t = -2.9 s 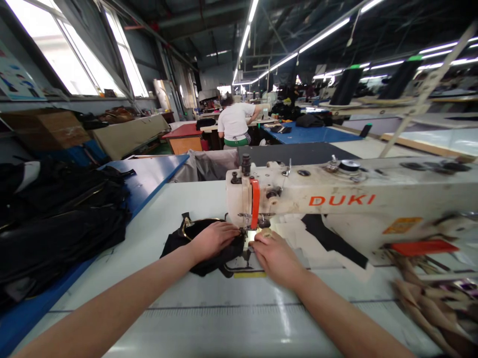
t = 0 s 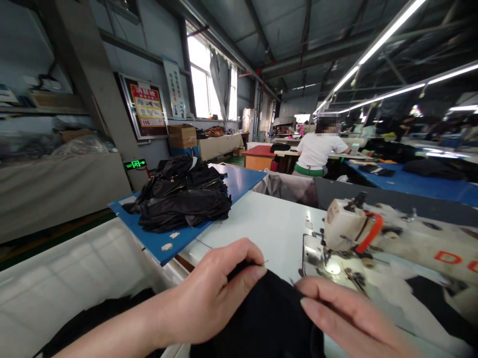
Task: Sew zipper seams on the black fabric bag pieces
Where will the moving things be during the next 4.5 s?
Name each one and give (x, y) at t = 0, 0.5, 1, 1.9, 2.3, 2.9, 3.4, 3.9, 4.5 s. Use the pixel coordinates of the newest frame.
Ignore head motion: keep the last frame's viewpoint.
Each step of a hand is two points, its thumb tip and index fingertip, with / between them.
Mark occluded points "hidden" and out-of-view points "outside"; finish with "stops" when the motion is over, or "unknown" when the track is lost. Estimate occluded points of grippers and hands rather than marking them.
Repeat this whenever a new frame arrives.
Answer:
black fabric zippered bag piece: (265, 318) (262, 305) (279, 324) (283, 265) (280, 267) (287, 262) (296, 253) (295, 253) (293, 247)
left hand: (263, 268)/(263, 276) (279, 279)/(276, 279) (270, 279)/(266, 283) (321, 268)/(321, 269) (320, 269)/(320, 270) (319, 261)/(323, 259) unknown
right hand: (304, 302)/(303, 324) (288, 288)/(291, 303) (294, 292)/(305, 312) (324, 288)/(322, 295) (353, 302)/(349, 307) (333, 292)/(322, 286) (339, 283)/(330, 282) (341, 281)/(331, 277) (342, 283)/(332, 281)

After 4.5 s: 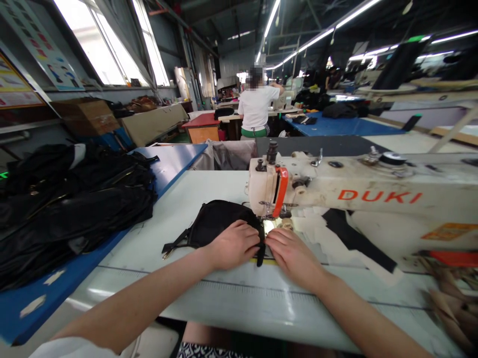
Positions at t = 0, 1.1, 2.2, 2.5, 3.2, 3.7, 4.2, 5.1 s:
left hand: (259, 249)/(259, 247) (257, 250)/(262, 245) (254, 231)/(249, 233) (265, 255)/(270, 252) (265, 246)/(273, 244) (262, 238)/(259, 240) (263, 239)/(263, 239) (259, 237)/(261, 238)
right hand: (270, 247)/(263, 248) (273, 248)/(261, 248) (275, 252)/(262, 251) (278, 256)/(262, 249) (277, 256)/(266, 255) (277, 256)/(266, 255) (275, 255)/(267, 256) (277, 245)/(269, 245)

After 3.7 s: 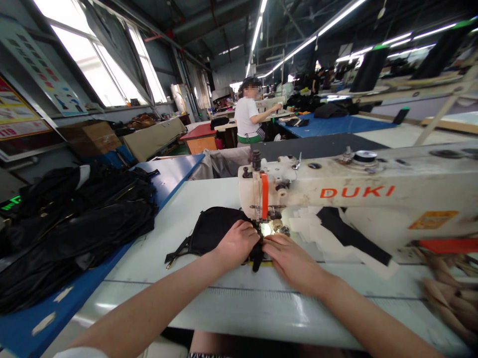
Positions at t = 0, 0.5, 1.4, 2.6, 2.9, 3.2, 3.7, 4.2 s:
black fabric zippered bag piece: (223, 234) (222, 234) (222, 233) (220, 231) (222, 228) (222, 225) (221, 225) (208, 245)
left hand: (258, 241)/(256, 243) (260, 242)/(260, 242) (256, 240)/(258, 241) (251, 240)/(261, 235) (251, 239)/(261, 233) (252, 232)/(259, 230) (252, 231)/(257, 229) (237, 258)/(246, 244)
right hand: (273, 257)/(263, 258) (272, 257)/(263, 258) (273, 246)/(265, 248) (269, 244)/(260, 241) (269, 243)/(261, 241) (269, 242)/(263, 240) (272, 242)/(264, 241) (269, 252)/(256, 251)

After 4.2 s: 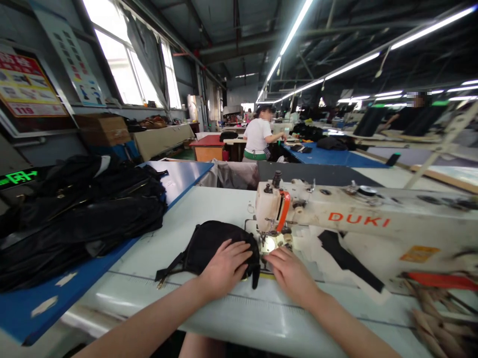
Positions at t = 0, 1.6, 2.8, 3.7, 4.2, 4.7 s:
black fabric zippered bag piece: (218, 249) (263, 349) outside outside outside outside
left hand: (244, 265)/(253, 253) outside (231, 343)/(237, 318) (232, 335)/(235, 332) (226, 332)/(233, 340) (204, 332)/(205, 342)
right hand: (274, 263)/(262, 261) outside/(261, 313) (259, 346)/(255, 344) (252, 328)/(247, 340) (246, 340)/(240, 353) (228, 345)/outside

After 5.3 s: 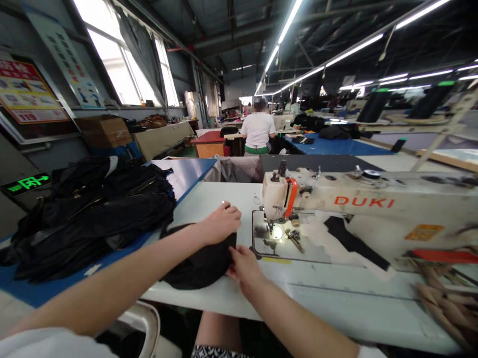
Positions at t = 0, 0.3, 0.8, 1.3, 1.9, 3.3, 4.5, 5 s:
black fabric zippered bag piece: (200, 257) (223, 255) (227, 254) (231, 250) (239, 242) stops
left hand: (236, 228)/(235, 230) (262, 240)/(260, 241) (264, 239)/(264, 238) (261, 232)/(260, 228) (266, 226)/(268, 221) (249, 228)/(246, 227) (262, 226)/(264, 227) (266, 239)/(271, 238)
right hand: (224, 246)/(229, 252) (257, 263)/(256, 267) (265, 259)/(261, 260) (272, 255)/(265, 255) (277, 246)/(275, 251) (281, 250)/(270, 249) (283, 254)/(269, 251) (282, 256)/(269, 252)

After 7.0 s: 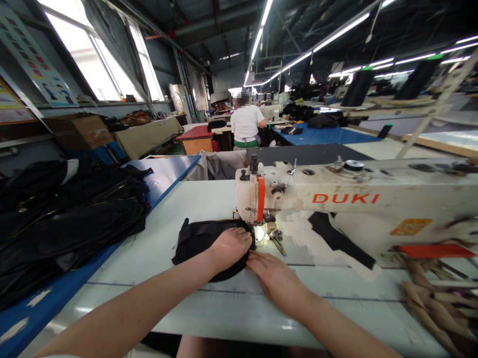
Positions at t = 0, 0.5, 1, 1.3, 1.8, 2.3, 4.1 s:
black fabric zippered bag piece: (213, 249) (213, 249) (212, 248) (212, 249) (213, 247) (213, 243) (194, 181)
left hand: (249, 246)/(248, 247) (248, 249)/(253, 243) (248, 248)/(254, 241) (248, 249)/(254, 241) (248, 245)/(253, 241) (248, 239)/(253, 236) (212, 204)/(206, 179)
right hand: (260, 272)/(245, 264) (262, 245)/(255, 243) (262, 245)/(256, 242) (263, 245)/(256, 243) stops

